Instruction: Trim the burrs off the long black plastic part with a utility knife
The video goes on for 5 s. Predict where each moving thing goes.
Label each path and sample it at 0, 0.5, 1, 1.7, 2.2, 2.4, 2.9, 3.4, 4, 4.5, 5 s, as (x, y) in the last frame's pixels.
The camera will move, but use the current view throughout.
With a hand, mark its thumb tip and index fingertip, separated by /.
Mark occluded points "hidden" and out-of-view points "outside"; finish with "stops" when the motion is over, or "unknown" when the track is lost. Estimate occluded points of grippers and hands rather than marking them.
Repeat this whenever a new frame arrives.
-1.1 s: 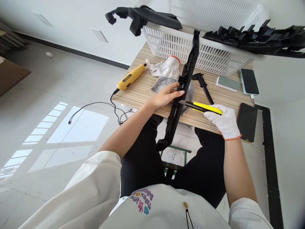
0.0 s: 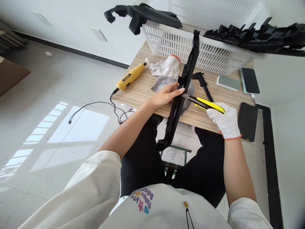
yellow and black utility knife: (205, 104) (203, 107) (203, 106) (202, 108) stops

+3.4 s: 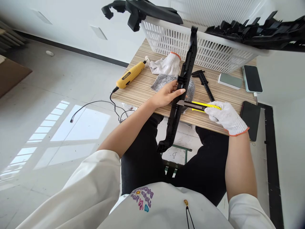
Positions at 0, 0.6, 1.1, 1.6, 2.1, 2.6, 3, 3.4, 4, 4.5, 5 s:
yellow and black utility knife: (201, 106) (201, 105) (202, 106) (201, 105) (201, 106) (200, 107) (200, 108) (200, 107) (200, 109) (194, 105) (197, 106)
right hand: (203, 110)/(206, 110) (203, 109)/(207, 109) (203, 111)/(205, 108) (203, 109)/(205, 108) (203, 110)/(208, 113) (202, 112)/(207, 117) (203, 113)/(205, 119) (203, 113)/(205, 117) (204, 114)/(203, 116) (196, 110)/(195, 109) (196, 109)/(202, 112)

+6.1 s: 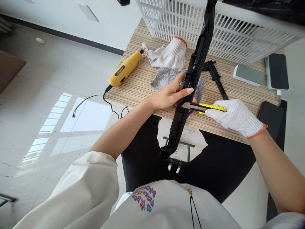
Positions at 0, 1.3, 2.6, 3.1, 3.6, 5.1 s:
long black plastic part: (190, 85) (191, 82) (188, 81) (187, 85) hidden (183, 96)
yellow and black utility knife: (205, 108) (207, 107) (208, 103) (210, 104) (206, 103) (207, 96)
left hand: (192, 89)/(194, 80) (193, 86)/(197, 76) (191, 84)/(195, 74) (191, 85)/(195, 76) unknown
right hand: (204, 112)/(214, 117) (205, 111)/(211, 113) (207, 106)/(213, 115) (207, 109)/(212, 114) (206, 108)/(211, 114) (206, 101)/(212, 101)

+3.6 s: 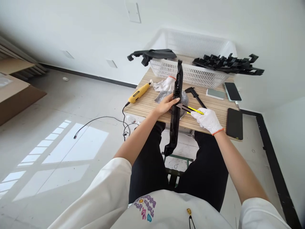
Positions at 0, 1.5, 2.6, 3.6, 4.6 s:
yellow and black utility knife: (191, 109) (191, 106) (192, 104) (192, 104) (193, 100)
right hand: (191, 112)/(196, 117) (190, 108)/(195, 109) (191, 108)/(196, 109) (190, 107)/(195, 109) (193, 104)/(196, 106)

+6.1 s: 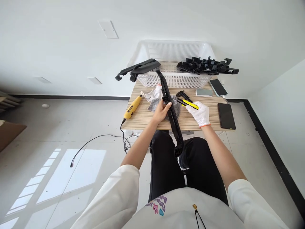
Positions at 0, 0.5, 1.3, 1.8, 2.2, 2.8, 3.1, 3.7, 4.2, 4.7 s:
left hand: (171, 103)/(169, 102) (171, 103)/(169, 100) (171, 101)/(165, 108) (171, 101)/(166, 108) (171, 101)/(166, 108) (170, 100)/(164, 108) (167, 98)/(165, 108) (170, 102)/(167, 110) (172, 103)/(168, 103) (170, 102)/(168, 101)

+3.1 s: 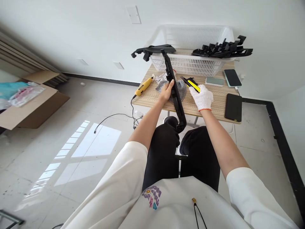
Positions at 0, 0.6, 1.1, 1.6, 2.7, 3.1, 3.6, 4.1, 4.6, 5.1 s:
long black plastic part: (174, 91) (177, 95) (176, 97) (174, 95) (174, 99) (175, 101) (176, 102) (175, 105) (171, 98) (170, 94)
yellow and black utility knife: (192, 85) (193, 86) (190, 90) (192, 84) (190, 84) (187, 83) (187, 84) (186, 81) (184, 87) (186, 83)
left hand: (173, 80)/(171, 90) (176, 85)/(172, 93) (177, 85)/(174, 86) (175, 84)/(174, 84) (174, 85)/(173, 88) (175, 88)/(174, 91) (177, 89)/(174, 93) (177, 90)/(175, 92) (172, 92)/(172, 89) (173, 86)/(171, 89)
right hand: (190, 87)/(196, 89) (191, 89)/(196, 94) (189, 92)/(192, 94) (191, 88)/(193, 91) (188, 89)/(190, 86) (186, 89)/(188, 85) (187, 88)/(189, 85) (187, 86)/(187, 85) (185, 90)/(184, 86) (185, 85)/(186, 83)

